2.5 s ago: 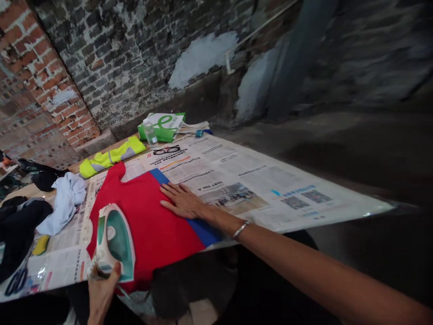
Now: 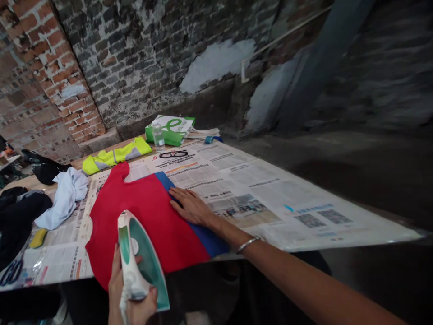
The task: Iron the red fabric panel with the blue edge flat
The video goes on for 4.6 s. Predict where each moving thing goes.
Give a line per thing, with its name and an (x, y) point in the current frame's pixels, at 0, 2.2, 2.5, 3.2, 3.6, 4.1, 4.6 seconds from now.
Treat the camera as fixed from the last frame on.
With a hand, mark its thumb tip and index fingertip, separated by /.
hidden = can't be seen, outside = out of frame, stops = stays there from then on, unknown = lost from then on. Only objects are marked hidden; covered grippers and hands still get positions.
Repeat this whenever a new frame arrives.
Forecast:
white and teal clothes iron: (140, 260) (112, 253) (105, 217) (142, 223) (148, 204) hidden hidden
left hand: (148, 281)/(135, 256) (115, 270)/(108, 251) (109, 223)/(104, 213) (149, 237)/(141, 221) (158, 214)/(148, 201) unknown

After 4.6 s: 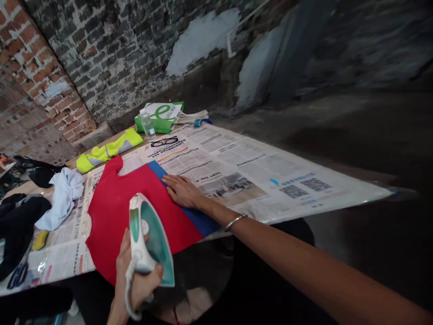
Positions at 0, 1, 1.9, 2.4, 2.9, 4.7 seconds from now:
white and teal clothes iron: hidden (116, 250) (154, 207) (143, 182) (135, 252) (150, 220)

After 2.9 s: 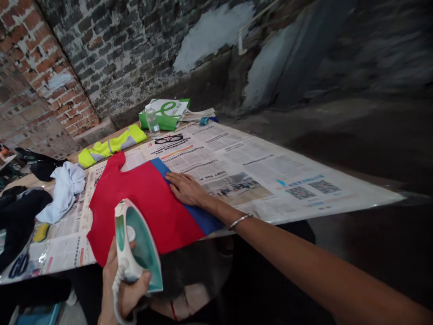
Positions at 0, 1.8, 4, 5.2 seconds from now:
white and teal clothes iron: (136, 246) (152, 215) (129, 239) (139, 187)
left hand: (139, 268)/(131, 246) (159, 235)/(152, 217) (131, 258)/(123, 237) (146, 196)/(138, 185)

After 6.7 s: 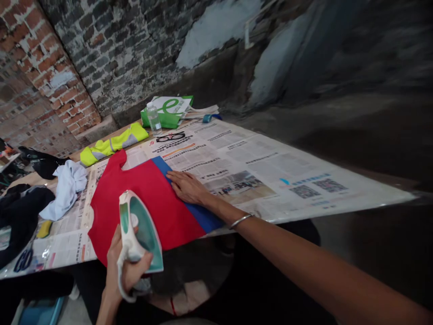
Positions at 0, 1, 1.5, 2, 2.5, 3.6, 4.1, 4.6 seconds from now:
white and teal clothes iron: (139, 231) (111, 233) (109, 210) (123, 235) (136, 183) (148, 180) (123, 245) (105, 200)
left hand: (139, 257)/(131, 239) (114, 245)/(107, 232) (113, 217)/(106, 206) (126, 251)/(118, 232) (142, 189)/(134, 180) (159, 186)/(149, 177) (128, 263)/(120, 247) (110, 202)/(103, 195)

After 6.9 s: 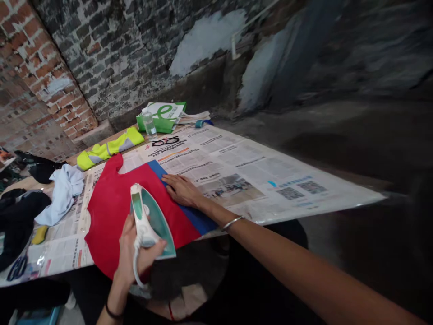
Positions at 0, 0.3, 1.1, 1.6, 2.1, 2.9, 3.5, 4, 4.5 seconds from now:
white and teal clothes iron: (151, 221) (156, 206) (132, 263) (102, 200) (113, 258) (108, 238) (134, 185) (154, 236) (141, 175)
left hand: (160, 241)/(151, 220) (168, 221)/(157, 200) (135, 292)/(126, 262) (108, 202)/(102, 195) (118, 280)/(110, 261) (112, 250)/(105, 232) (141, 191)/(132, 182) (161, 261)/(153, 235) (154, 176)/(143, 169)

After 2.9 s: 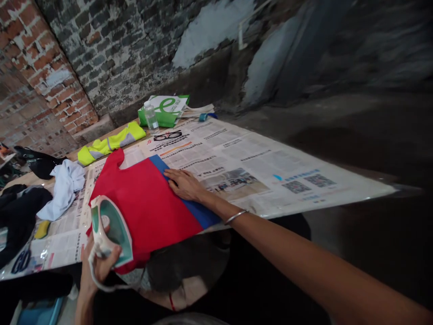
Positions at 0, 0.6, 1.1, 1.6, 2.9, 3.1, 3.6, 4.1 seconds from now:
white and teal clothes iron: (110, 232) (135, 180) (156, 229) (142, 169) (147, 219) (126, 247) (100, 197) (110, 239)
left hand: (114, 244)/(106, 226) (143, 186)/(134, 177) (163, 254)/(155, 228) (156, 170)/(145, 163) (153, 254)/(145, 228) (129, 274)/(122, 249) (106, 199)/(100, 192) (114, 256)/(108, 239)

